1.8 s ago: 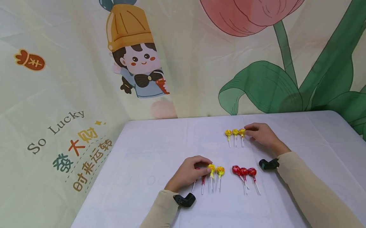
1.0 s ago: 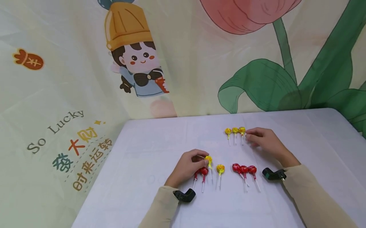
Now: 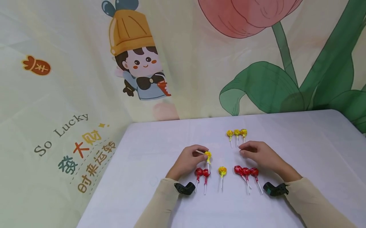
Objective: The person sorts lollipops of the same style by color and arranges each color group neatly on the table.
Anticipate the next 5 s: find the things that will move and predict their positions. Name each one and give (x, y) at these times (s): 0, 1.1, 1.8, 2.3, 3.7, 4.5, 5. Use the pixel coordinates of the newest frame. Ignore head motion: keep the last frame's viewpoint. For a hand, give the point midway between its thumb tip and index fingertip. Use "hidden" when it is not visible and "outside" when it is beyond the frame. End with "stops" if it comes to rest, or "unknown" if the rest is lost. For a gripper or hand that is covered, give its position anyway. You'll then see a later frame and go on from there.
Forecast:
yellow lollipop: (208, 160) (207, 148) (210, 142) (213, 141) (221, 138) stops
left hand: (198, 153) (197, 140) (200, 136) (203, 134) (211, 132) stops
right hand: (228, 149) (216, 161) (213, 166) stops

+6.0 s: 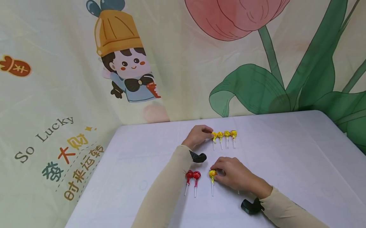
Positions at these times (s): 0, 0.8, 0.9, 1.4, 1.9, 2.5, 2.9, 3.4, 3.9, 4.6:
yellow lollipop: (212, 178) (214, 176) (213, 176) (214, 174) (215, 170) (218, 165) (221, 162) (225, 156) (229, 153) (239, 148)
left hand: (203, 133) (198, 130) (197, 130) (196, 131) (195, 133) (193, 136) (193, 138) (190, 141) (186, 145) (186, 149)
right hand: (202, 172) (204, 171) (204, 171) (204, 168) (205, 164) (208, 160) (210, 156) (215, 152) (220, 148) (229, 144)

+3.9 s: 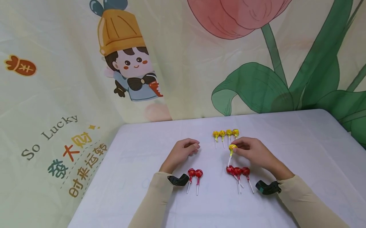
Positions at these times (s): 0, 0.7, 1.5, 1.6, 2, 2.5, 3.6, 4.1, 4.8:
yellow lollipop: (232, 152) (241, 147) (245, 138) (245, 137) (244, 136) stops
left hand: (189, 143) (188, 148) (185, 154) (185, 155) (184, 157) stops
right hand: (222, 147) (231, 143) (235, 134) (235, 133) (234, 131) stops

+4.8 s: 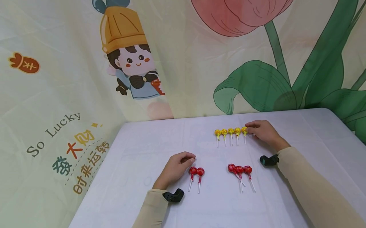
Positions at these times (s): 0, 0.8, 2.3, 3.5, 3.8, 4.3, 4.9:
left hand: (185, 157) (185, 158) (183, 163) (184, 166) (184, 167) stops
right hand: (235, 127) (236, 127) (241, 147) (238, 163) (238, 165) (237, 166) (236, 170)

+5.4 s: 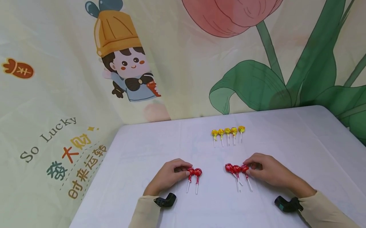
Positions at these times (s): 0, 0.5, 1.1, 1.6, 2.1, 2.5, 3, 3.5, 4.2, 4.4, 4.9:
red lollipop: (246, 174) (246, 174) (247, 174) (247, 174) (248, 171) (249, 168) (249, 161) (249, 150) (244, 142) (243, 140) (241, 141)
right hand: (233, 167) (234, 167) (234, 166) (234, 166) (234, 164) (235, 160) (236, 153) (237, 143) (234, 136) (232, 134) (229, 135)

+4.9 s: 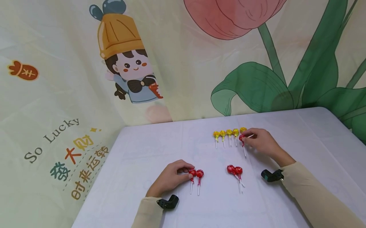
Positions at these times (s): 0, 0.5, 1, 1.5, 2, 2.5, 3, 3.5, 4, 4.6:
red lollipop: (243, 142) (244, 145) (245, 146) (245, 147) (246, 149) stops
red lollipop: (192, 177) (192, 177) (192, 177) (191, 177) (190, 173) (189, 170) (187, 167) (190, 164) (196, 158) (204, 152)
left hand: (184, 170) (184, 170) (183, 170) (183, 170) (181, 167) (180, 163) (179, 160) (181, 157) (187, 152) (195, 147)
right hand: (231, 137) (231, 139) (232, 141) (232, 141) (233, 142) (234, 143) (235, 142) (235, 143) (238, 142) (238, 150)

